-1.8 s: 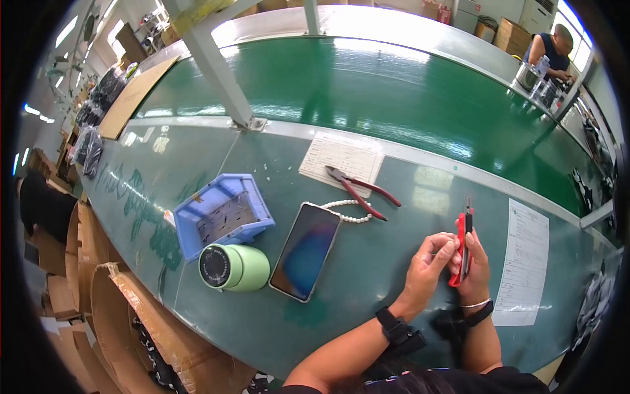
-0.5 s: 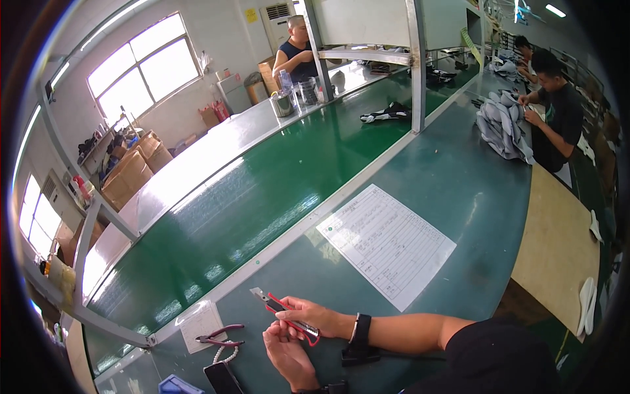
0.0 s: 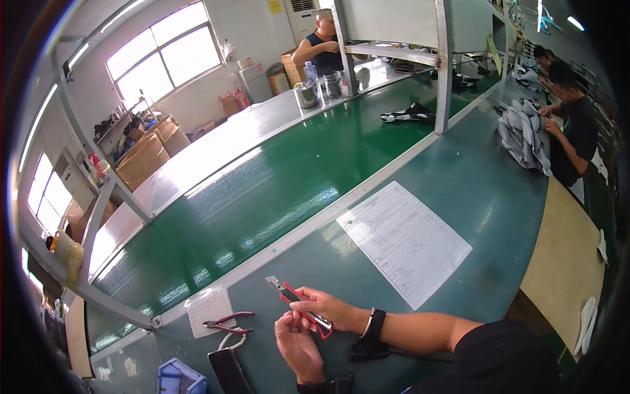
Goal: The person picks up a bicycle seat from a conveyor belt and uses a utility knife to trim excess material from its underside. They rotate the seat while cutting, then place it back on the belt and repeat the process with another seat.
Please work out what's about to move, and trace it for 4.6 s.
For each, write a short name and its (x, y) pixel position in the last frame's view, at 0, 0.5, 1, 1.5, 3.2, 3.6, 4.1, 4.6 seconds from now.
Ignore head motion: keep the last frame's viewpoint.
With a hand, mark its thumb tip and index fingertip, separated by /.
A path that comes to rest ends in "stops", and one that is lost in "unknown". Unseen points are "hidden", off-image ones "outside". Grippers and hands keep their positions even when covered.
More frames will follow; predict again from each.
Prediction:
red utility knife: (300, 306) (312, 303) (310, 301) (309, 301) (311, 301) (313, 297) (312, 301) (309, 305)
left hand: (273, 325)/(291, 317) (288, 319)/(301, 311) (289, 312)/(297, 306) (290, 308)/(301, 304) (292, 310)/(303, 306) (294, 311)/(305, 307) (295, 312)/(305, 307) (288, 315)/(302, 311)
right hand: (293, 303)/(288, 301) (305, 297)/(301, 294) (302, 294)/(298, 290) (301, 296)/(298, 293) (303, 296)/(295, 288) (306, 295)/(295, 283) (305, 295)/(301, 291) (302, 300)/(297, 296)

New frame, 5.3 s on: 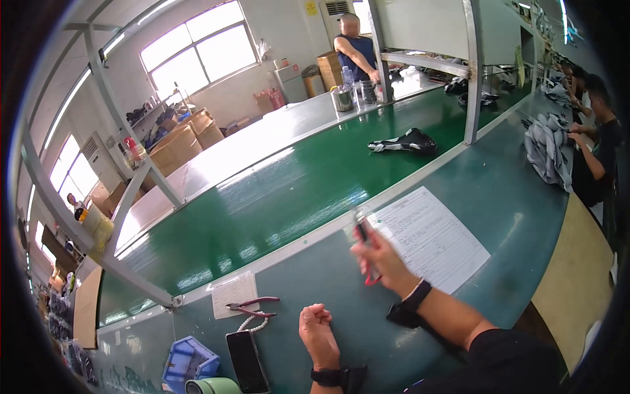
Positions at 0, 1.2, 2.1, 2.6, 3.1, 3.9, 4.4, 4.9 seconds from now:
red utility knife: (366, 246) (425, 194) (419, 369) (421, 349) (411, 351) (424, 344) (379, 349) (390, 332)
black and white bicycle seat: (407, 144) (388, 183) (365, 385) (367, 390) (361, 387) (362, 392) outside (367, 389)
left hand: (302, 311)/(318, 307) (318, 307)/(331, 310) (349, 390)/(345, 388) (391, 380)/(360, 361) (393, 377)/(363, 362) (398, 374)/(367, 361) (401, 368)/(369, 359) (395, 366)/(381, 351)
right hand: (354, 248)/(356, 239) (419, 189)/(420, 188) (425, 387)/(408, 369) (428, 354)/(405, 352) (429, 349)/(399, 358) (429, 362)/(420, 333) (394, 360)/(376, 345) (396, 351)/(387, 329)

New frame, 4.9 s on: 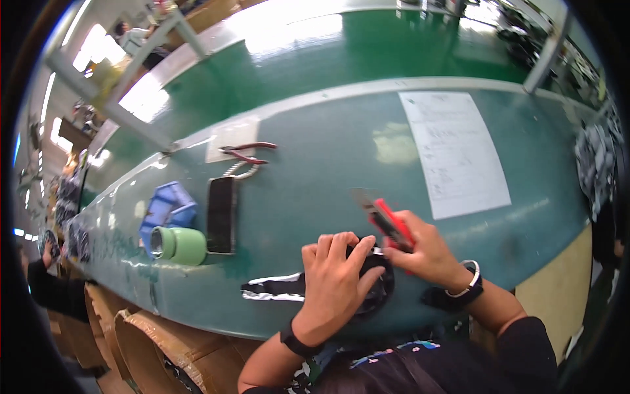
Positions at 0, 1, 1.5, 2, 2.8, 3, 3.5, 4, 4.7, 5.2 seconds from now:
red utility knife: (388, 223) (413, 280) (406, 281) (394, 300) (382, 270) (390, 247) (415, 250) (374, 253) (371, 250) (367, 257)
black and white bicycle seat: (337, 282) (360, 260) (345, 273) (341, 300) (356, 336) (361, 322) (357, 317) (329, 287) (325, 277) (342, 267)
black trimmed strip: hidden (378, 254) (356, 225) stops
left hand: (376, 268)/(369, 241) (369, 250)/(365, 246) (335, 274)/(326, 254) (329, 292)/(322, 282) (351, 321)/(330, 315) (354, 325)/(338, 313) (340, 311)/(344, 310) (347, 291)/(332, 264) (370, 279)/(369, 286) (283, 276)/(299, 305)
right hand: (385, 248)/(386, 218) (419, 299)/(417, 266) (418, 299)/(416, 269) (400, 321)/(401, 285) (381, 292)/(392, 247) (387, 275)/(389, 237) (418, 263)/(401, 241) (370, 287)/(375, 260) (374, 273)/(373, 249) (363, 272)/(363, 257)

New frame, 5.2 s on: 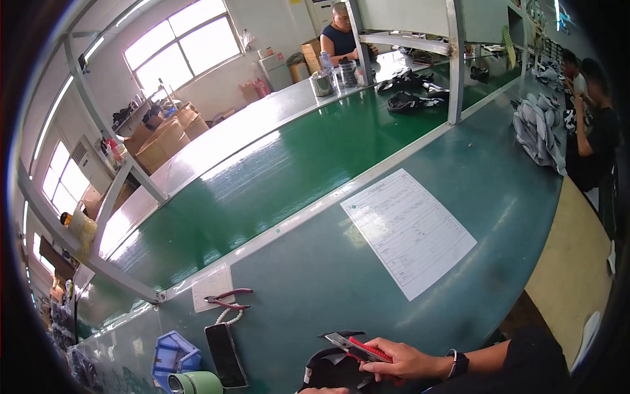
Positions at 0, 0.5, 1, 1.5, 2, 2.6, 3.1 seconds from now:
red utility knife: (362, 353) (363, 352) (418, 286) (409, 290) (421, 270) (391, 127) (387, 126)
black and white bicycle seat: (335, 374) (335, 378) (312, 290) (240, 225) (248, 222) stops
black and white bicycle seat: (411, 102) (411, 102) (411, 102) (411, 102) (411, 102) (411, 102) (367, 117)
left hand: (296, 392)/outside outside/(289, 392) (298, 341)/(285, 332) (264, 243)/(234, 237) (293, 256)/(284, 242) (289, 259)/(279, 247) (296, 250)/(285, 242)
right hand: (363, 366)/(360, 353) (364, 367)/(362, 355) (414, 290)/(411, 282) (408, 298)/(404, 290) (416, 277)/(415, 265) (382, 127)/(385, 130) (379, 123)/(380, 123)

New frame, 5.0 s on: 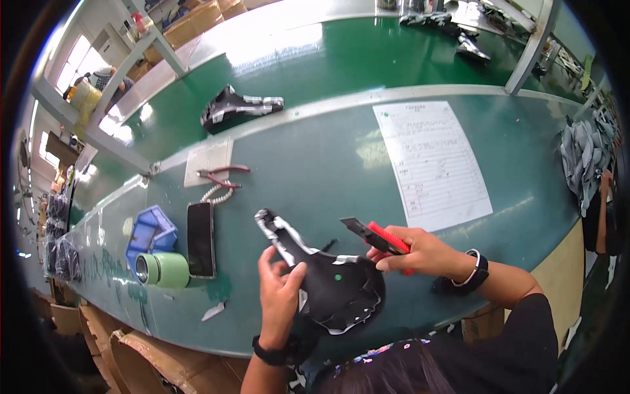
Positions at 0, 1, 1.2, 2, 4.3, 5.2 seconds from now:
red utility knife: (379, 239) (393, 280) (391, 300) (370, 252) (378, 325) (412, 249)
black and white bicycle seat: (327, 281) (324, 298) (325, 298) (324, 311) (314, 314) (287, 312)
long black and gray trimmed strip: hidden hidden hidden (361, 281) (328, 269) (383, 258)
left hand: (302, 265)/(278, 247) (354, 302)/(334, 268) (357, 305)/(336, 272) (350, 304)/(322, 280) (305, 310)/(295, 302) (269, 318)/(261, 302)
right hand: (380, 265)/(377, 252) (413, 288)/(378, 280) (400, 317)/(388, 287) (366, 276)/(366, 246) (381, 339)/(379, 307) (410, 252)/(402, 223)

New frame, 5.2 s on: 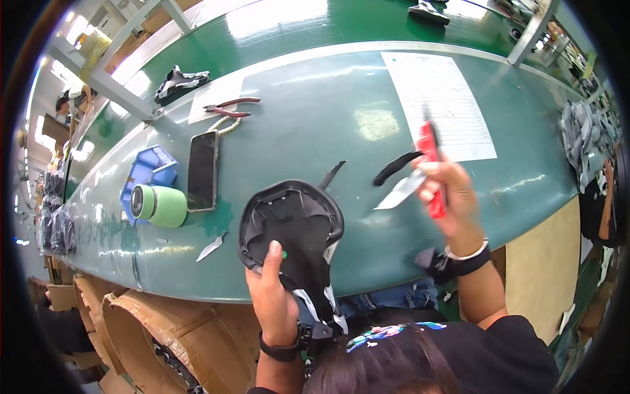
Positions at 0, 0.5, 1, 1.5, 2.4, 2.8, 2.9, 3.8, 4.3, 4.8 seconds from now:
red utility knife: (430, 165) (452, 149) (480, 59) (429, 20) (392, 226) (408, 215) (409, 215) (426, 190) (398, 209) (385, 224)
black and white bicycle seat: (294, 244) (279, 190) (243, 49) stops
black and white bicycle seat: (428, 12) (428, 12) (428, 12) outside (335, 187) (321, 234) (320, 236) (326, 223) (314, 239) (321, 246)
left hand: (277, 243)/(268, 229) (240, 176)/(263, 160) (296, 68)/(304, 74) (320, 82)/(323, 91) (320, 176)/(306, 170) (300, 231)/(297, 221) (296, 234)/(295, 225) (321, 212)/(291, 170) (308, 224)/(300, 213) (310, 233)/(304, 225)
right hand: (430, 164)/(419, 142) (444, 169)/(444, 151) (468, 58)/(466, 54) (421, 11)/(422, 14) (398, 242)/(382, 211) (418, 235)/(410, 198) (418, 235)/(411, 198) (428, 208)/(429, 172) (415, 227)/(403, 191) (401, 242)/(379, 210)

